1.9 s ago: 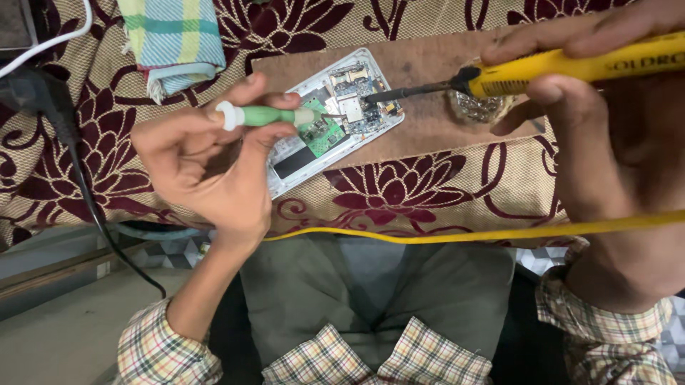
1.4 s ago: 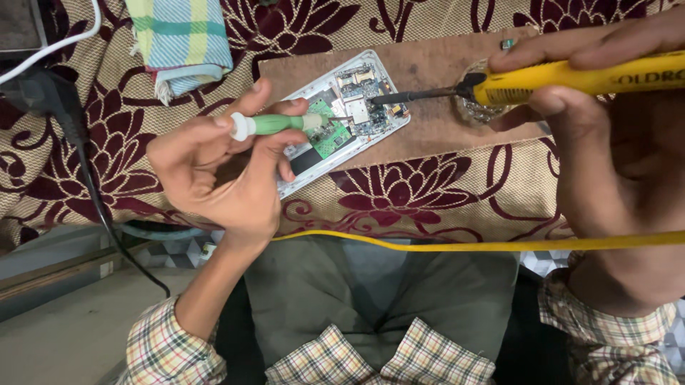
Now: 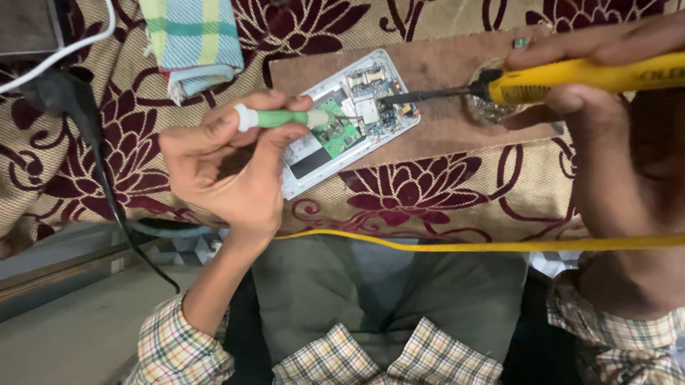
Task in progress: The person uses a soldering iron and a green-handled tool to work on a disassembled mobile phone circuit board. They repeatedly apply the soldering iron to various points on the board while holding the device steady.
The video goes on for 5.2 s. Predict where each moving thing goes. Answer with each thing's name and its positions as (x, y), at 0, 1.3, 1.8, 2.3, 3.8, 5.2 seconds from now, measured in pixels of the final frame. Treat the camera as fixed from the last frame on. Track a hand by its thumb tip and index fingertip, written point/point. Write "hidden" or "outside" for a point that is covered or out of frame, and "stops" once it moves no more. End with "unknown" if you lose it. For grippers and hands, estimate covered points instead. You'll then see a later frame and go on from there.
yellow soldering iron: (573, 78) (658, 61) outside (683, 64) outside (653, 9)
green-handled screwdriver: (290, 118) (282, 93) (289, 68) (291, 61) (289, 55) (297, 54)
left hand: (283, 120)/(226, 122) (265, 97)/(220, 87) (275, 80)/(226, 76) (278, 69)/(228, 64) (275, 59)/(224, 50) (286, 63)/(237, 40)
right hand: (579, 83)/(564, 72) (663, 51)/outside outside (666, 82)/outside outside (646, 19)/outside

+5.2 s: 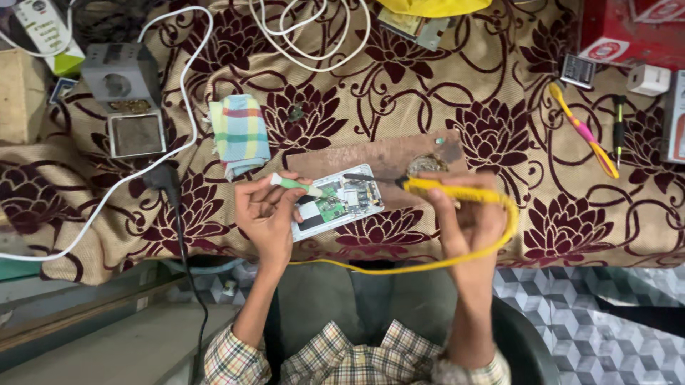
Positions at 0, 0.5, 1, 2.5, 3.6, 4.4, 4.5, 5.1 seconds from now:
yellow soldering iron: (435, 189) (441, 140) (445, 149) (435, 159) stops
right hand: (434, 192)/(444, 186) (438, 140)/(444, 129) (444, 149)/(449, 138) (435, 161)/(444, 149) stops

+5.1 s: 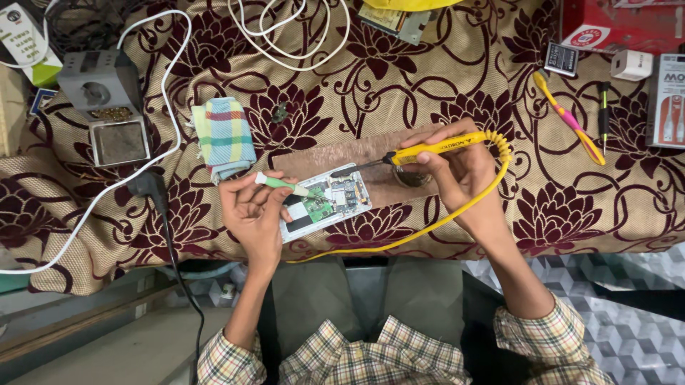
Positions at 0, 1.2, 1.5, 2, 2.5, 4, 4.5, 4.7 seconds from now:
yellow soldering iron: (423, 152) (490, 152) (455, 170) (431, 174) (438, 159) (430, 164) (429, 176) (427, 178)
right hand: (424, 153)/(432, 140) (486, 151)/(495, 144) (455, 175)/(471, 160) (429, 176)/(440, 163) (435, 159)/(451, 148) (427, 167)/(437, 157) (427, 177)/(434, 168) (425, 181)/(431, 170)

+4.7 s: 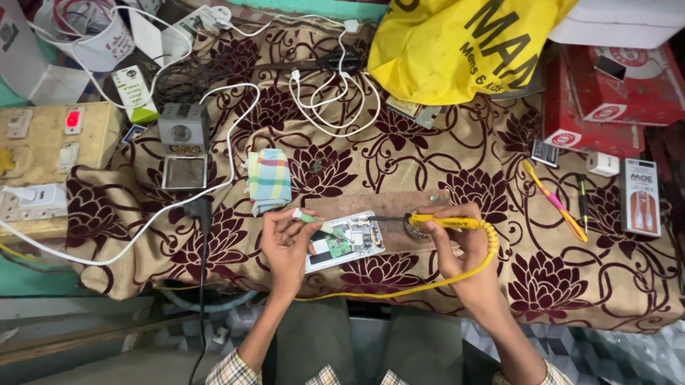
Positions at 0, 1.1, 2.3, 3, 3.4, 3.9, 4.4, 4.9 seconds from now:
yellow soldering iron: (433, 221) (438, 220) (437, 218) (436, 218) (437, 218) (437, 219) (436, 218) (481, 218)
right hand: (432, 224)/(437, 215) (435, 222)/(443, 213) (433, 221)/(441, 212) (433, 221)/(440, 212) (433, 221)/(441, 212) (433, 220)/(440, 211) (433, 222)/(439, 214) (479, 219)/(488, 209)

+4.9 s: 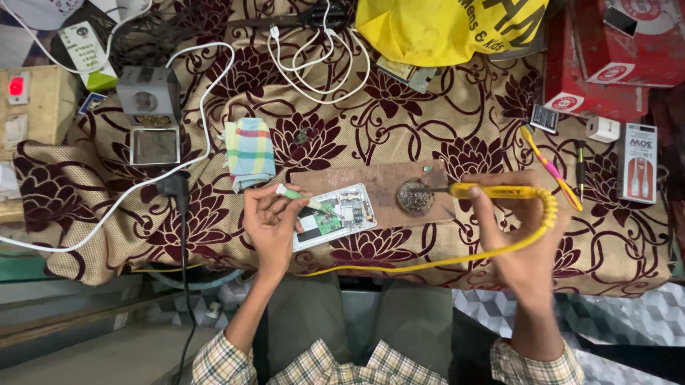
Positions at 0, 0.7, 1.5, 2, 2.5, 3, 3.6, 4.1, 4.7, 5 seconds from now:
yellow soldering iron: (478, 191) (481, 194) (473, 203) (413, 215) (407, 216) (403, 222) (396, 229) (393, 230) stops
right hand: (476, 193)/(486, 182) (477, 190)/(484, 185) (468, 202)/(485, 196) (407, 218)/(416, 207) (400, 218)/(409, 209) (395, 223)/(405, 212) (387, 225)/(398, 222) (385, 230)/(395, 227) (386, 231)/(392, 226) (386, 236)/(386, 226)

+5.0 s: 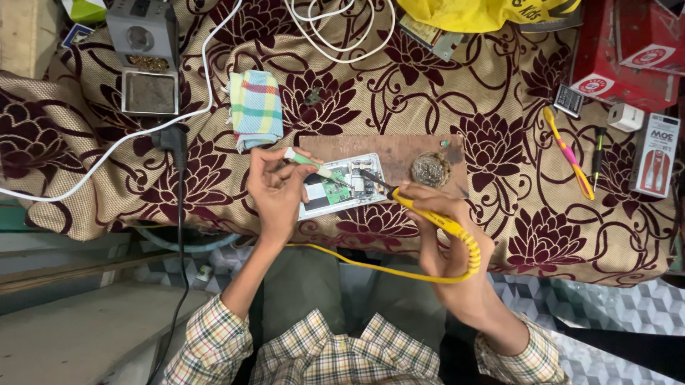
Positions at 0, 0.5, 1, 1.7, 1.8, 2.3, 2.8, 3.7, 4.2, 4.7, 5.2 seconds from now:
yellow soldering iron: (420, 207) (420, 207) (423, 208) (426, 204) (425, 203) (422, 204) (419, 205) (477, 205) (506, 168) (512, 175) (448, 194)
right hand: (415, 212)/(419, 201) (413, 211)/(424, 199) (415, 209)/(428, 201) (420, 208)/(431, 198) (419, 209)/(430, 199) (417, 211)/(427, 198) (414, 210)/(423, 198) (464, 204)/(483, 193) (501, 167)/(508, 162) (510, 174)/(518, 170) (433, 205)/(451, 187)

